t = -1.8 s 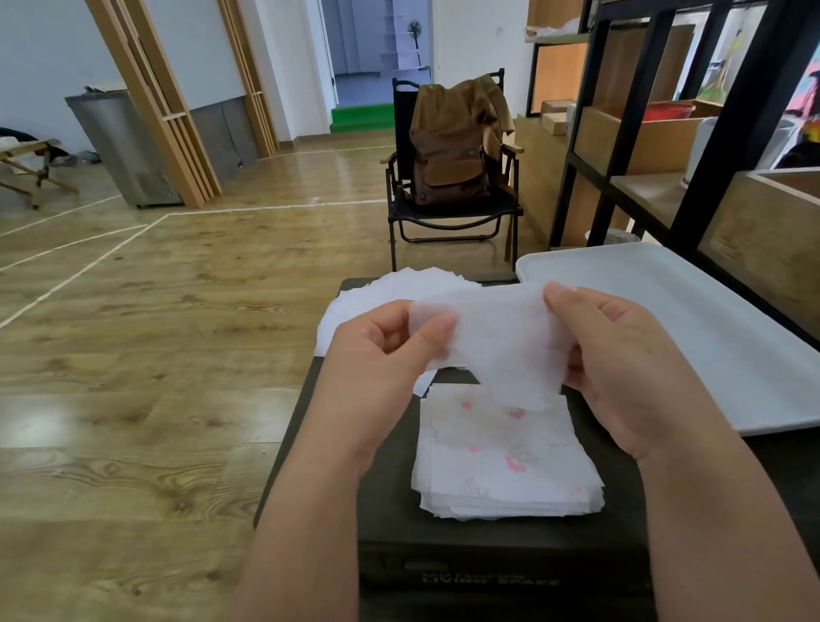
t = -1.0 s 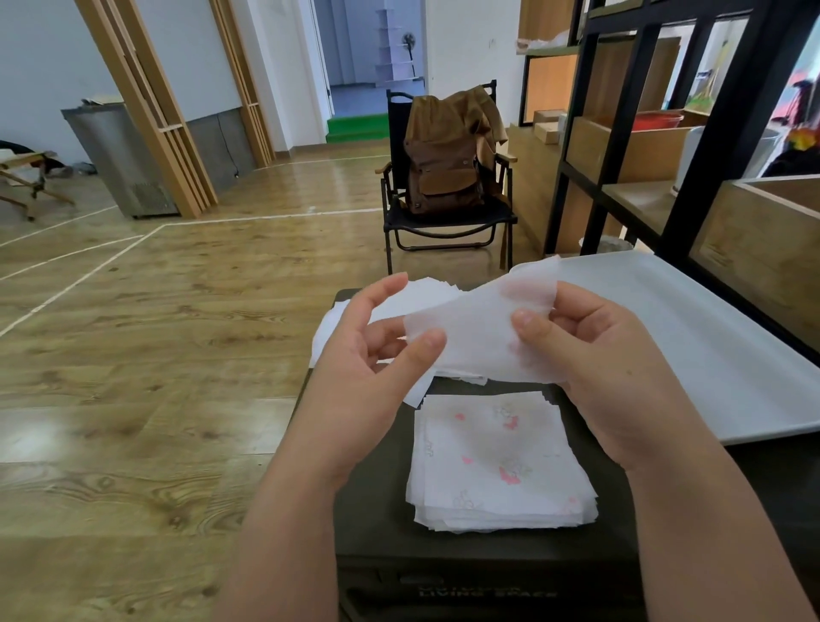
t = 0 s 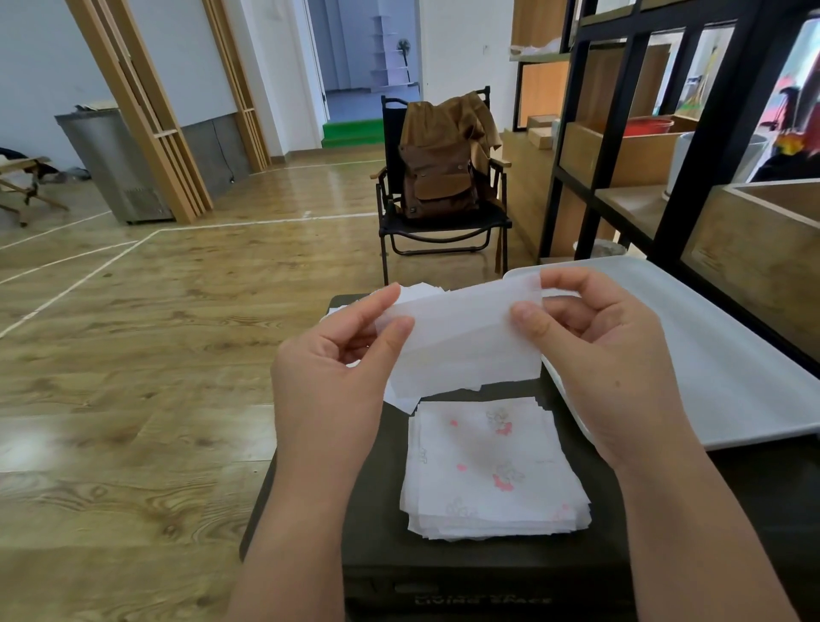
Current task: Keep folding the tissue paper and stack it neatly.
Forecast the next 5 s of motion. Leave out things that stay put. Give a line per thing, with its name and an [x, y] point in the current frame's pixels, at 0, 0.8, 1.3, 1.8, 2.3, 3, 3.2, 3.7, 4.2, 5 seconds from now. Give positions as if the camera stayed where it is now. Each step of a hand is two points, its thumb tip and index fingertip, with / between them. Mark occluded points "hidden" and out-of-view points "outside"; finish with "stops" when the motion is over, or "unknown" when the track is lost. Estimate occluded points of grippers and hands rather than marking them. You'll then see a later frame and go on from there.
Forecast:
plain white tissue: [461, 336] [453, 350] [487, 406] [483, 461] [470, 466] [469, 458] [480, 461] stops
plain white tissue: hidden hidden hidden hidden hidden hidden hidden [433, 333] [433, 333] [446, 355]
left hand: [406, 318]/[398, 285] [408, 323]/[412, 322] [412, 332]/[427, 350] [424, 408]/[396, 403] [421, 412]/[421, 420] [417, 408]/[417, 410] [418, 402]/[419, 407] [413, 354]/[420, 307] [416, 330]/[421, 344] [410, 321]/[369, 275]
right hand: [514, 304]/[525, 270] [496, 320]/[494, 322] [500, 336]/[506, 325] [507, 405]/[529, 375] [508, 398]/[520, 403] [518, 407]/[512, 382] [523, 408]/[510, 404] [525, 343]/[523, 345] [512, 338]/[508, 339] [482, 338]/[478, 284]

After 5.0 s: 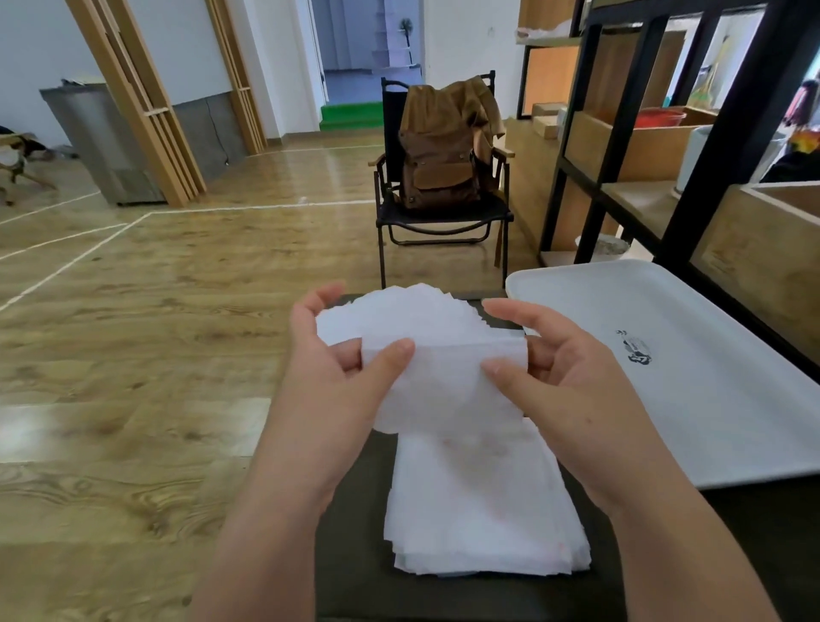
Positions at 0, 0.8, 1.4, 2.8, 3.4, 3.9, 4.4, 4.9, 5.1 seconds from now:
plain white tissue: [445, 382] [464, 403] [477, 489] [481, 502] [481, 502] [481, 502] [481, 502] [481, 502] hidden
plain white tissue: hidden hidden [410, 352] [438, 362] [453, 369] [459, 397] [460, 374] [475, 477] [479, 491]
left hand: [405, 340]/[359, 287] [402, 333]/[417, 342] [428, 425]/[417, 441] [407, 343]/[398, 380] [385, 307]/[426, 315] [403, 347]/[415, 323] [404, 328]/[407, 333] [415, 419]/[412, 435] [416, 425]/[403, 442]
right hand: [485, 360]/[483, 300] [519, 325]/[512, 335] [502, 424]/[514, 436] [507, 385]/[519, 402] [489, 357]/[504, 314] [500, 354]/[492, 320] [517, 327]/[513, 332] [501, 396]/[518, 434] [506, 421]/[525, 438]

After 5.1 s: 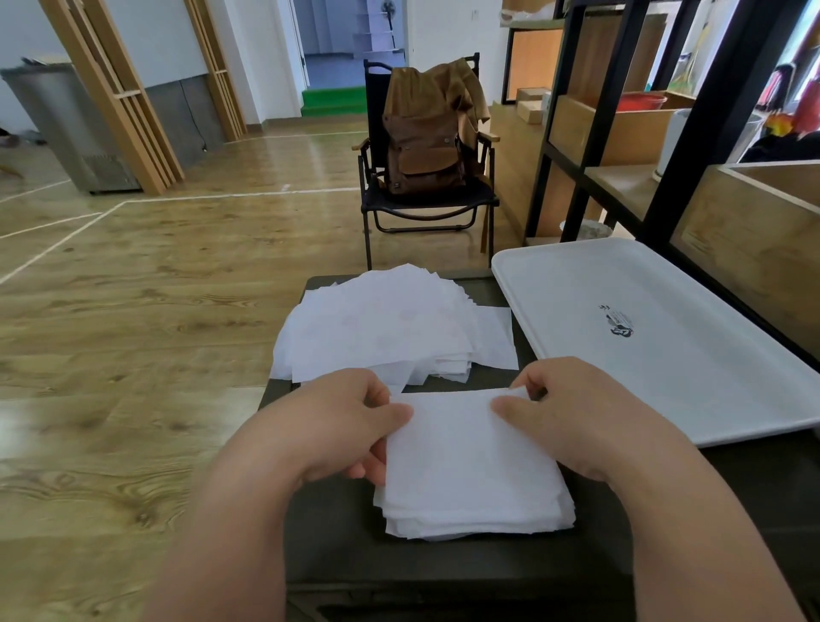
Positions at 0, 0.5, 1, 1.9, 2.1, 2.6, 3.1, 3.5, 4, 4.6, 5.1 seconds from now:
plain white tissue: [468, 453] [474, 469] [474, 469] [474, 469] [474, 469] [474, 469] hidden hidden hidden hidden hidden
tissue with pink flower print: hidden [408, 325] [415, 331] [432, 354] [436, 362] [489, 411] [464, 455] stops
plain white tissue: hidden hidden hidden hidden hidden hidden hidden [391, 333] [391, 333] [381, 320] [369, 327]
left hand: [404, 397]/[392, 415] [387, 361]/[396, 318] [377, 314]/[378, 348] [408, 316]/[416, 293] [408, 322]/[415, 315] [411, 304]/[434, 316] [415, 385]/[398, 407] [363, 356]/[384, 320] [390, 392]/[411, 338] [367, 326]/[375, 334] [368, 374]/[378, 362]
right hand: [493, 392]/[511, 408] [499, 362]/[518, 370] [501, 351]/[512, 364] [484, 316]/[481, 291] [483, 316]/[485, 322] [542, 289]/[526, 317] [493, 386]/[509, 402] [500, 353]/[520, 371] [501, 353]/[521, 373] [502, 352]/[520, 370] [498, 351]/[516, 369]

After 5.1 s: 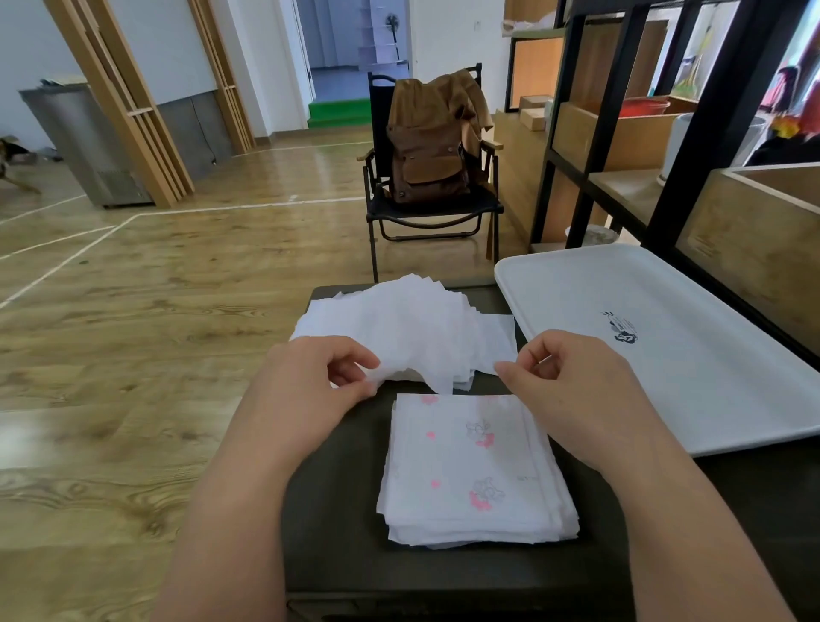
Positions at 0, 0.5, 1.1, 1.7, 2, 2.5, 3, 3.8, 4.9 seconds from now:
plain white tissue: [372, 336] [379, 309] [422, 377] [442, 346] [466, 398] [472, 468] stops
tissue with pink flowers and lettering: hidden hidden hidden hidden hidden [386, 336] [390, 341] [387, 318] [448, 374]
left hand: [372, 383]/[380, 371] [344, 284]/[368, 296] [381, 294]/[346, 245] [397, 315]/[394, 314] [408, 321]/[413, 341] [401, 373]/[376, 394] [389, 369]/[420, 353] [333, 256]/[356, 259] [411, 335]/[409, 317]
right hand: [499, 359]/[517, 377] [482, 350]/[495, 343] [457, 340]/[477, 274] [495, 313]/[496, 320] [513, 315]/[498, 334] [504, 384]/[524, 397] [502, 359]/[514, 370] [448, 339]/[461, 298] [476, 325]/[474, 292]

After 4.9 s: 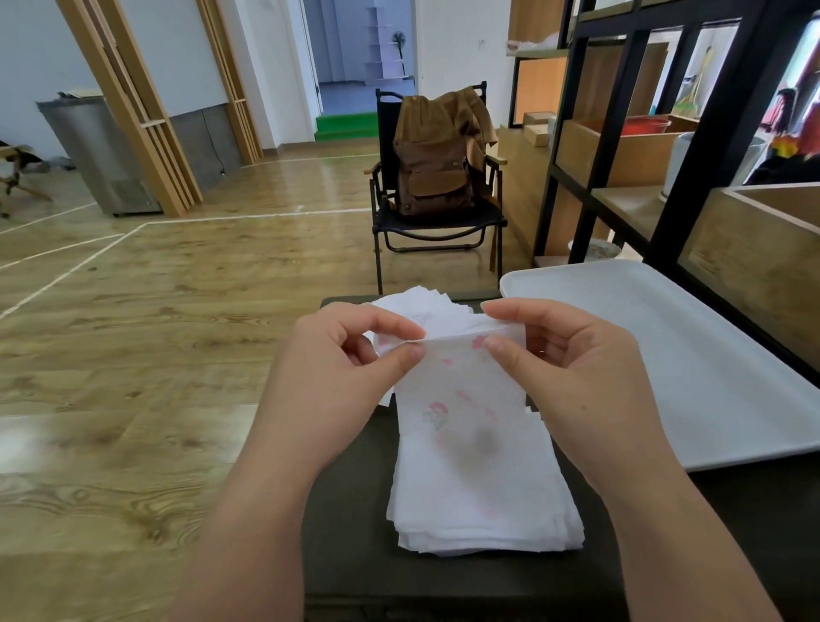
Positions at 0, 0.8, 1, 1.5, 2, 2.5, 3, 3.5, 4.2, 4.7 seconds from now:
tissue with pink flowers and lettering: [459, 385] [479, 424] [466, 474] stops
tissue with pink flowers and lettering: hidden hidden hidden [400, 340] [402, 350] [405, 349] [396, 352] [370, 311] [377, 300] [351, 283]
left hand: [422, 346]/[421, 329] [427, 359]/[430, 335] [426, 419]/[422, 403] [369, 343]/[368, 323] [387, 349]/[400, 347] [386, 357]/[398, 364] [392, 349]/[398, 367] [313, 292]/[330, 297] [336, 264]/[349, 273] [282, 237]/[299, 251]
right hand: [485, 338]/[484, 306] [505, 344]/[495, 360] [498, 404]/[507, 426] [508, 380]/[527, 393] [501, 376]/[512, 386] [504, 370]/[514, 382] [508, 362]/[513, 374] [505, 362]/[509, 373] [501, 362]/[506, 373] [493, 364]/[498, 372]

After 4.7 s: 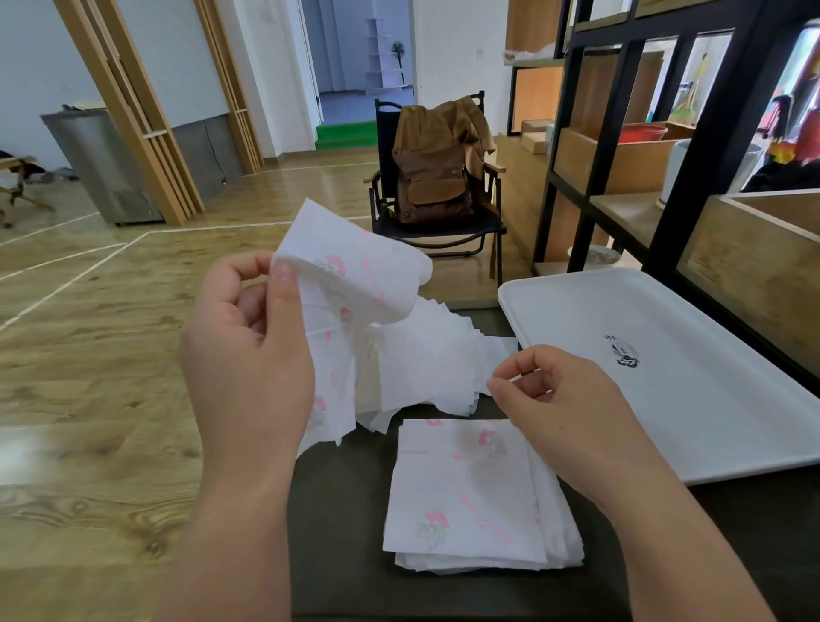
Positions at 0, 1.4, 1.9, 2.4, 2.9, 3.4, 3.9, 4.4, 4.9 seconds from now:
tissue with pink flowers and lettering: [343, 301] [404, 382] [372, 371] [331, 359] [331, 359] [331, 359] hidden hidden hidden
plain white tissue: hidden [481, 356] [496, 336] [499, 348] [471, 352] [361, 354] [354, 342] hidden hidden
plain white tissue: hidden [484, 432] [509, 408] [525, 425] [504, 431] [497, 410] [483, 379] [473, 363] [446, 389]
left hand: [277, 254]/[294, 268] [369, 324]/[363, 310] [318, 354]/[323, 340] [416, 300]/[452, 355] [433, 323]/[429, 307] [322, 334]/[312, 312] [389, 312]/[421, 359] [400, 302]/[420, 312] [408, 326]/[399, 273]
right hand: [491, 377]/[496, 384] [469, 341]/[449, 326] [531, 305]/[514, 294] [533, 296]/[532, 284] [522, 310]/[506, 294] [516, 313]/[503, 300] [529, 304]/[519, 272] [515, 344]/[510, 267] [492, 352]/[493, 280]

